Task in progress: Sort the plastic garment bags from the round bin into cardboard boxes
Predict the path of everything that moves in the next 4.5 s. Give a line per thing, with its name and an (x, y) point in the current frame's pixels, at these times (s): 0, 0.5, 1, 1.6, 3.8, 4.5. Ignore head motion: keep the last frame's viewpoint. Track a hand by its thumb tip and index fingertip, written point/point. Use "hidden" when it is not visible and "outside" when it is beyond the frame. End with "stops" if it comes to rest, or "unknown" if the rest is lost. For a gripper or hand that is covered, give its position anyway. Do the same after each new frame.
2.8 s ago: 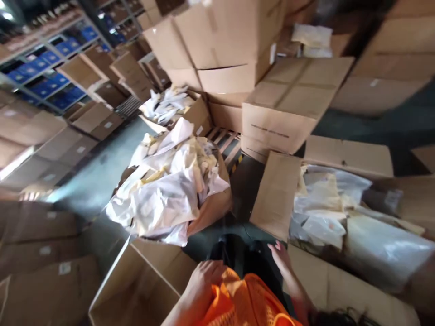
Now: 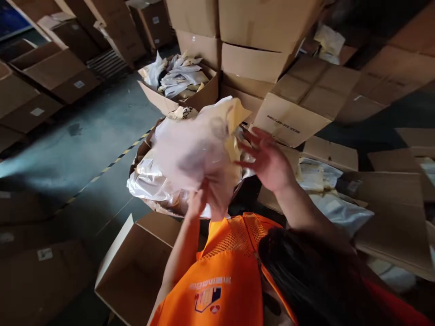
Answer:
white and yellow plastic garment bag: (200, 156) (239, 165) (251, 161) (250, 165) (149, 256) (149, 256)
white and yellow plastic garment bag with pink contents: hidden hidden hidden hidden (209, 184) (212, 171)
left hand: (212, 183)/(207, 177) (175, 161)/(198, 161) (204, 182)/(195, 169) (209, 183)/(199, 172) (192, 192)/(191, 187) (189, 194)/(187, 174)
right hand: (251, 143)/(244, 136) (272, 172)/(255, 170) (271, 187)/(246, 180) (301, 180)/(277, 178) (230, 200)/(224, 193) (234, 187)/(234, 175)

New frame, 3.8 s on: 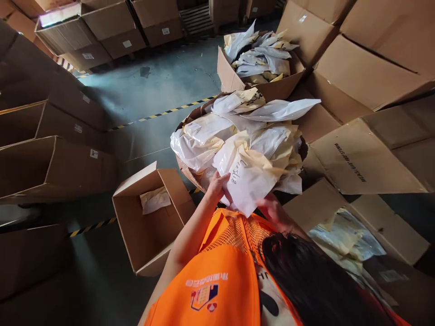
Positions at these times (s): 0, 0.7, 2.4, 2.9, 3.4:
white and yellow plastic garment bag with pink contents: (246, 174) (264, 164) (222, 203) (210, 228) outside
left hand: (227, 172)/(225, 168) (233, 172)/(237, 154) (210, 226)/(221, 217) (183, 251)/(183, 237) outside
right hand: (260, 199)/(256, 191) (279, 190)/(283, 180) (235, 198)/(239, 185) unknown

